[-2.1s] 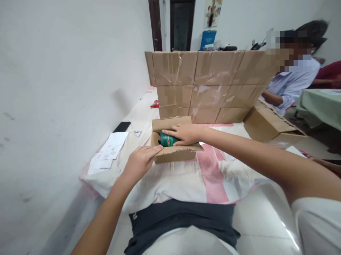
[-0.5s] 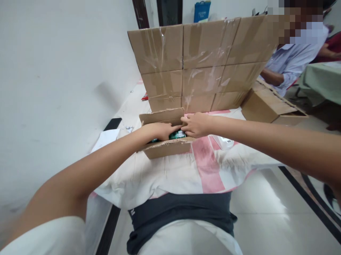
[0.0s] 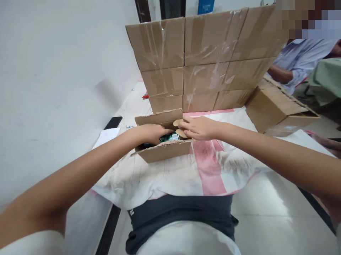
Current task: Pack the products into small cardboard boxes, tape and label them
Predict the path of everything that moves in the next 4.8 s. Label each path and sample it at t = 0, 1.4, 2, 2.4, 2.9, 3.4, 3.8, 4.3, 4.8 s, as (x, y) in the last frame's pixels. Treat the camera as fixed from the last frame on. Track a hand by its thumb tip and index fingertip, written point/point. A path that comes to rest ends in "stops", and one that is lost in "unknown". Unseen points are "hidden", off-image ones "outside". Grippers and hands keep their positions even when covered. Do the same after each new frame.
small cardboard box: (165, 142) (165, 135) (164, 135) (164, 135) (164, 135) (164, 135) (164, 135) (161, 134) (160, 134)
strip of clear tape: hidden hidden hidden hidden hidden (228, 148) (174, 147) (148, 126) (147, 125)
left hand: (161, 141)/(172, 133) (160, 141)/(160, 131) (228, 154)/(224, 129) (232, 151)/(223, 125) (232, 150)/(223, 126) (226, 146)/(224, 134) (172, 148)/(173, 150) (146, 124)/(146, 129) (147, 123)/(144, 127)
right hand: (185, 132)/(178, 128) (212, 130)/(206, 126) (235, 133)/(233, 140) (229, 136)/(235, 140) (233, 148)/(235, 151) (229, 148)/(226, 151) (177, 147)/(176, 147) (167, 131)/(166, 123) (167, 131)/(167, 123)

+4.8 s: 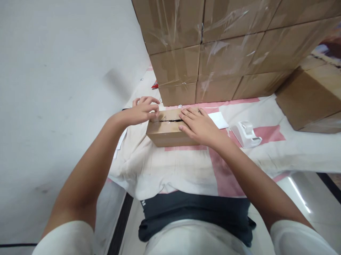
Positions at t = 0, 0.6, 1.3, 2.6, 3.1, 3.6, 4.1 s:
small cardboard box: (172, 128) (172, 128) (174, 127) (170, 114) stops
white label sheet: (218, 120) (218, 120) (218, 120) (212, 111) (211, 111) (216, 112) (215, 112)
left hand: (157, 116)/(154, 120) (156, 122)/(157, 114) (156, 121)/(154, 108) (222, 141)/(226, 142) (215, 122)/(216, 116) (212, 119)/(207, 112) (210, 118)/(211, 117)
right hand: (180, 125)/(179, 116) (179, 125)/(179, 117) (192, 117)/(189, 107) (225, 104)/(224, 109) (214, 111)/(213, 116) (214, 112)/(213, 115) (215, 113)/(215, 118)

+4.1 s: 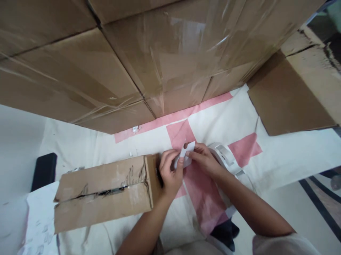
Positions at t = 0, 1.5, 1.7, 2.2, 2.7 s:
small cardboard box: (106, 193) (106, 193) (106, 193) (110, 189) (115, 190)
white label sheet: (184, 154) (183, 142) stops
small white sticker label: hidden (185, 160) (175, 159) (159, 170) (156, 169)
left hand: (181, 157)/(181, 154) (185, 173)/(182, 167) (152, 227)/(149, 230) (73, 225)/(81, 214) (87, 215)/(79, 200)
right hand: (185, 152)/(186, 154) (187, 157)/(184, 161) (179, 161)/(174, 162) (165, 170)/(158, 169) (162, 173)/(155, 171)

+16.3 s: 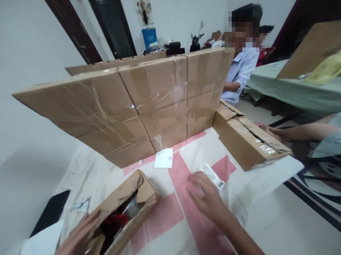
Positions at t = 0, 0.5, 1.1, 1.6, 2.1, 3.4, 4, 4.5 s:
small cardboard box: (126, 213) (129, 211) (125, 205) (125, 205) (125, 205) (125, 205) (125, 205) (125, 201)
strip of clear tape: hidden hidden hidden hidden (227, 188) (182, 219) (103, 239) (127, 195)
right hand: (189, 189)/(186, 184) (190, 190)/(185, 183) (221, 176)/(221, 182) (216, 177)/(222, 182) (223, 186)/(228, 196) (187, 219)/(186, 222) (136, 197)/(134, 179) (132, 198)/(130, 185)

